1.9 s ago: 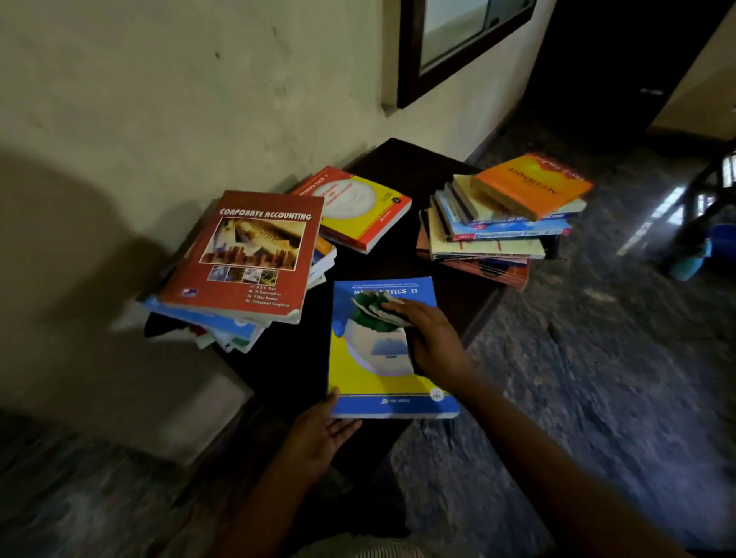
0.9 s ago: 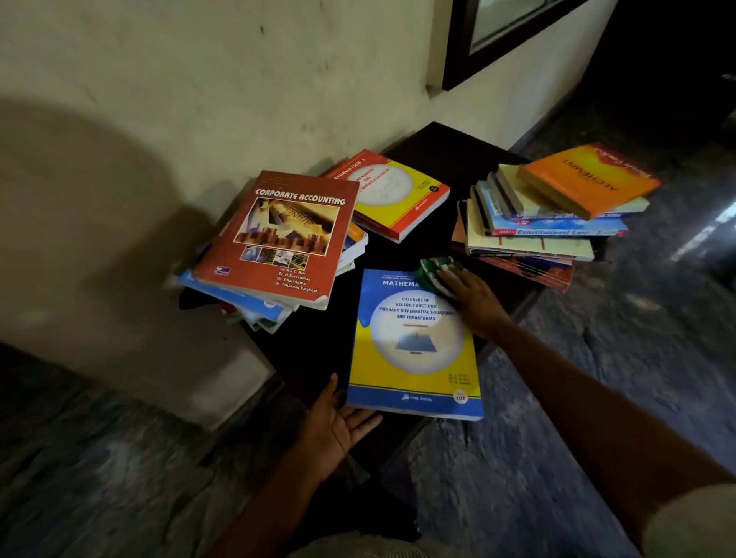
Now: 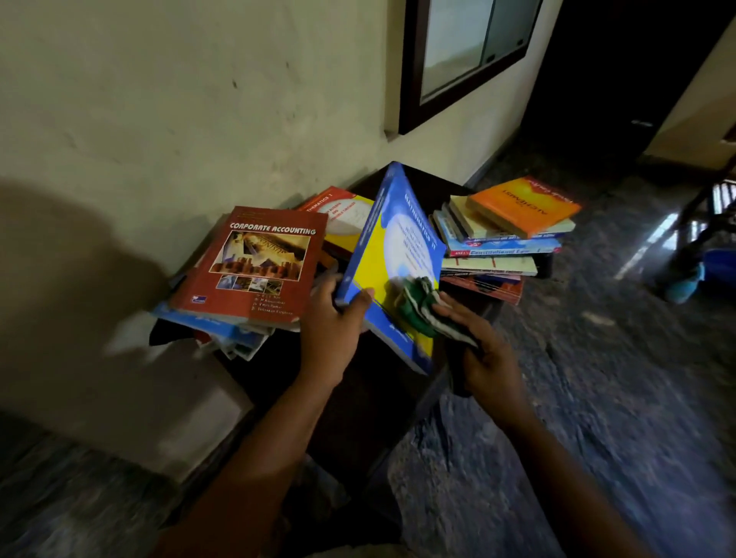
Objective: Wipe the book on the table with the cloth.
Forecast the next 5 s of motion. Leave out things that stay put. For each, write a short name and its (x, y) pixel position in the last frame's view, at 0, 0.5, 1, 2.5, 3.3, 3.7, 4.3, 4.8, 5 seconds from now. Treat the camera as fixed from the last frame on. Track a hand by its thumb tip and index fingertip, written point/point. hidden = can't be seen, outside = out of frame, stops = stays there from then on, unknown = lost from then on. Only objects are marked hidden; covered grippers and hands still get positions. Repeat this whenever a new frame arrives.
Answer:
green and white checked cloth: (423, 308) (441, 381) (399, 296) (440, 400) (432, 332) (337, 250) (363, 282) (445, 291) (445, 291)
blue and yellow Mathematics II book: (394, 265) (395, 357) (395, 368) (393, 358) (408, 290) (288, 239) (268, 257) stops
left hand: (370, 284)/(360, 277) (395, 442)/(412, 397) (346, 414)/(329, 372) (399, 432)/(388, 390) (378, 304)/(370, 287) (228, 236)/(233, 246) (300, 278)/(304, 268) (362, 256)/(372, 265) (365, 249)/(371, 261)
right hand: (456, 346)/(434, 312) (469, 410)/(447, 379) (414, 319)/(410, 281) (453, 425)/(443, 385) (457, 365)/(439, 321) (372, 276)/(343, 237) (391, 315)/(365, 269) (455, 319)/(454, 273) (456, 319)/(452, 280)

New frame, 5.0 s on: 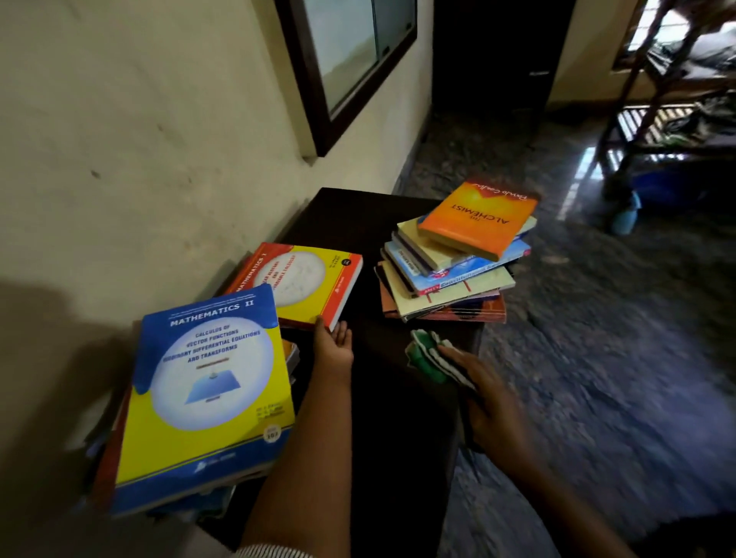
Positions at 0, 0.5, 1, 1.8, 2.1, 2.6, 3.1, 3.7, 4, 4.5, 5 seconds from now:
green and white checked cloth: (434, 358) (428, 340) (428, 317) (375, 377) (350, 460) (422, 365) outside (496, 397) (499, 443) (388, 343) (344, 480)
red and yellow Mathematics I book: (297, 282) (300, 268) (361, 257) (410, 474) (408, 472) (409, 472) (407, 461) (389, 347) (402, 428) (403, 429) (403, 407)
left hand: (324, 315)/(335, 321) (329, 276)/(335, 280) (357, 306)/(366, 298) (344, 552)/(362, 539) outside/(360, 552) (345, 555)/(363, 546) (372, 554)/(364, 548) (398, 465)/(375, 445) (419, 541)/(428, 498) (339, 495)/(302, 468) (324, 489)/(305, 475)
right hand: (456, 386)/(438, 346) (455, 371)/(437, 322) (466, 352)/(437, 298) (411, 401)/(379, 364) (383, 495)/(352, 469) (436, 392)/(422, 361) outside (520, 429)/(508, 384) (516, 470)/(495, 433) (421, 363)/(397, 330) (369, 533)/(342, 501)

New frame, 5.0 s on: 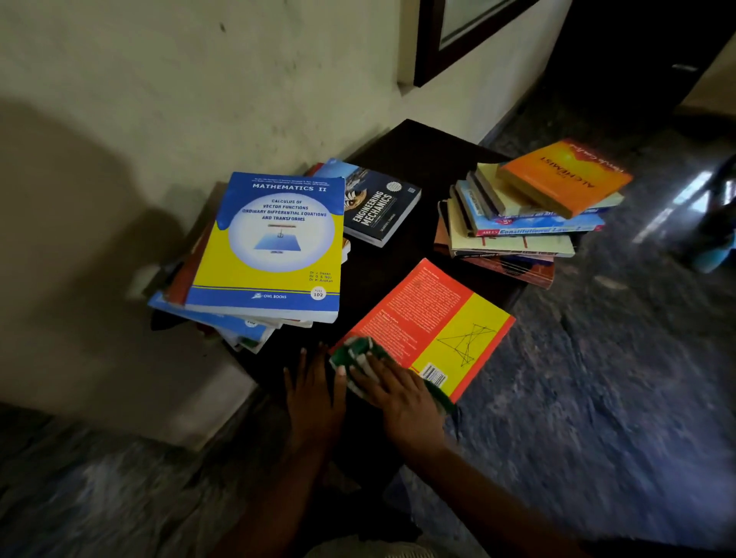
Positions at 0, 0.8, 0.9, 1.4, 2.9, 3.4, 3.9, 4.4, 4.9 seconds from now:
green and white checked cloth: (359, 360) (396, 415) (441, 404) (520, 415) (370, 252) (485, 281) (486, 285) (496, 226) (435, 301)
red and yellow Mathematics I book: (423, 331) (421, 342) (421, 344) (417, 333) (260, 235) stops
dark Engineering Mechanics book: (374, 201) (374, 201) (374, 201) (374, 201) (374, 201) (370, 197) (368, 188) (425, 129) (430, 352)
left hand: (341, 361)/(323, 352) (380, 391)/(351, 352) (415, 404)/(395, 363) (438, 407)/(441, 362) (309, 250)/(322, 242) (370, 236)/(380, 242) (377, 209)/(371, 216) (413, 165)/(420, 160) (398, 383)/(395, 367)
right hand: (368, 405)/(352, 376) (443, 434)/(406, 404) (473, 428)/(448, 395) (544, 439)/(531, 400) (395, 289)/(374, 244) (503, 313)/(490, 273) (499, 312)/(492, 277) (517, 265)/(516, 208) (479, 338)/(446, 292)

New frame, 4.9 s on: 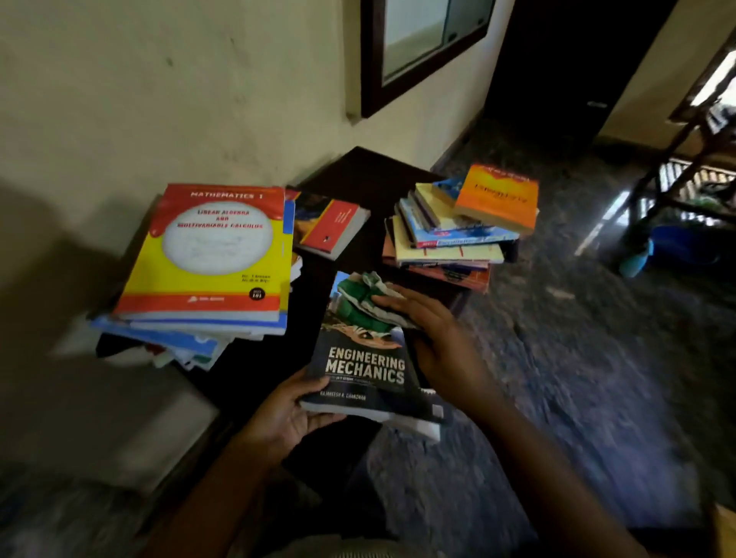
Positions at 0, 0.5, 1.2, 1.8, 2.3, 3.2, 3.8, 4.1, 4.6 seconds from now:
green and white checked cloth: (370, 303) (355, 299) (391, 306) (376, 426) (422, 316) (368, 281) (317, 382) (403, 304) (380, 392)
dark Engineering Mechanics book: (370, 351) (366, 371) (368, 373) (373, 364) (376, 241) (365, 355) (365, 346) stops
left hand: (343, 383)/(343, 370) (283, 404)/(315, 410) (306, 409)/(319, 408) (332, 408)/(315, 389) (347, 320)/(337, 282) (301, 407)/(287, 369) (303, 405)/(278, 366) (303, 404)/(284, 367) (351, 435)/(341, 387)
right hand: (412, 334)/(378, 293) (367, 326)/(355, 291) (416, 322)/(400, 297) (404, 446)/(385, 414) (444, 355)/(430, 314) (390, 305)/(378, 267) (338, 390)/(323, 373) (417, 333)/(405, 299) (408, 420)/(384, 381)

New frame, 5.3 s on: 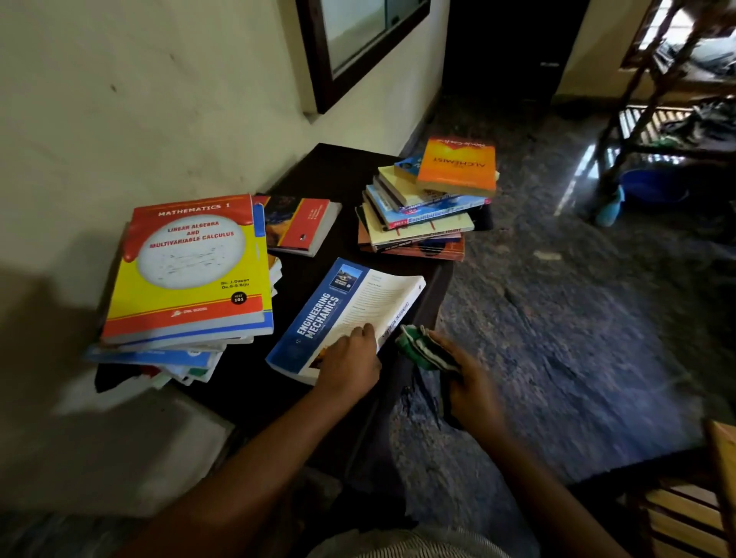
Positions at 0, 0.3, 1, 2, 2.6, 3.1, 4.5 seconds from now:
green and white checked cloth: (425, 350) (389, 297) (238, 243) (402, 273) (390, 270) (358, 239) (338, 308)
dark Engineering Mechanics book: (345, 319) (320, 285) (185, 253) (172, 254) stops
red Managerial Economics book: (296, 223) (296, 223) (296, 223) (290, 216) (298, 225) (307, 198) (361, 356)
left hand: (374, 343)/(367, 312) (310, 262)/(306, 269) (114, 274)/(111, 278) (294, 237)/(301, 246) (313, 251)/(317, 260) (309, 212)/(312, 212) (276, 385)/(302, 383)
right hand: (452, 371)/(429, 328) (416, 323)/(391, 279) (280, 262)/(241, 223) (416, 295)/(406, 262) (404, 293)/(389, 258) (376, 264)/(363, 226) (346, 348)/(334, 325)

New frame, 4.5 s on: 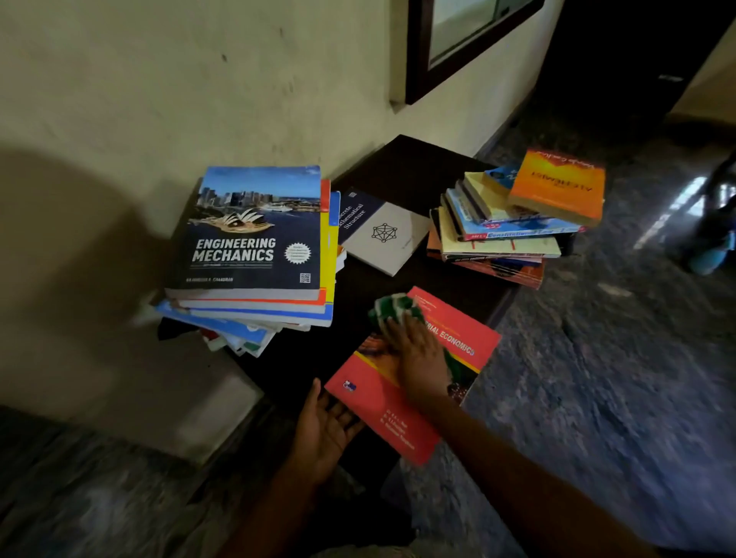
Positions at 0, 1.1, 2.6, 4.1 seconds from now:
green and white checked cloth: (396, 313) (413, 397) (390, 320) (499, 381)
red Managerial Economics book: (414, 370) (419, 351) (427, 353) (421, 344)
left hand: (322, 378)/(347, 382) (368, 352)/(373, 348) (361, 379)/(339, 352) (442, 381)/(442, 357)
right hand: (396, 356)/(388, 328) (447, 423)/(429, 386) (396, 357)/(383, 336) (513, 403)/(501, 375)

